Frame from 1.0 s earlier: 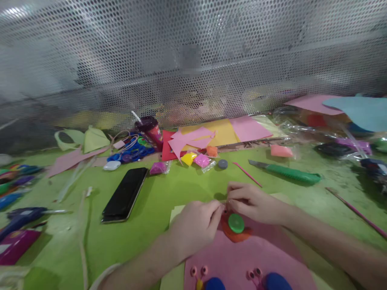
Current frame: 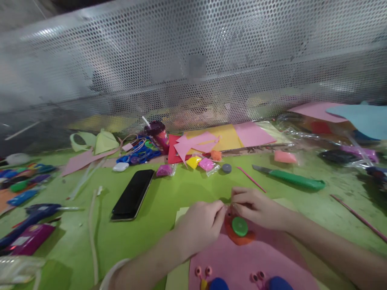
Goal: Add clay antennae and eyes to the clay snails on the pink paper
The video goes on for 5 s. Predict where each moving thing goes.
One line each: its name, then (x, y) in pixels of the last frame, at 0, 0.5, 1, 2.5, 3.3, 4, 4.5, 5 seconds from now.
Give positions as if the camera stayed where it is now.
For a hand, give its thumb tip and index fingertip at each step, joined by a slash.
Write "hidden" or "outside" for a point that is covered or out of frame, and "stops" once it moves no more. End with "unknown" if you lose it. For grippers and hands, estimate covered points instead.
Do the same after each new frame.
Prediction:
small pink clay snail eye: (229, 209) (230, 209) (229, 209) (228, 210) (229, 212) (227, 214) (224, 217) hidden
left hand: (223, 208)/(219, 221) (224, 209)/(221, 221) (223, 207)/(219, 222) (225, 213)/(228, 216) (225, 210)/(229, 214) (225, 209)/(230, 213) (225, 206)/(229, 210) (228, 213)/(230, 215)
right hand: (232, 205)/(241, 219) (232, 207)/(240, 220) (231, 199)/(236, 215) (233, 191)/(240, 205) (237, 180)/(240, 189) (237, 176)/(237, 184) (235, 187)/(238, 188) (233, 189)/(236, 192)

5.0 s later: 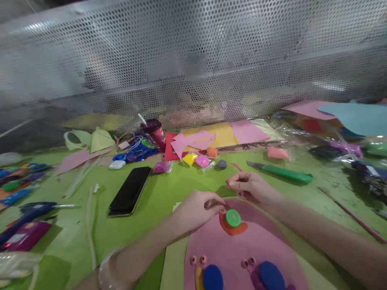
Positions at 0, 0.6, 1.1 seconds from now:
left hand: (222, 206)/(225, 208) (224, 207)/(226, 210) (219, 214)/(226, 211)

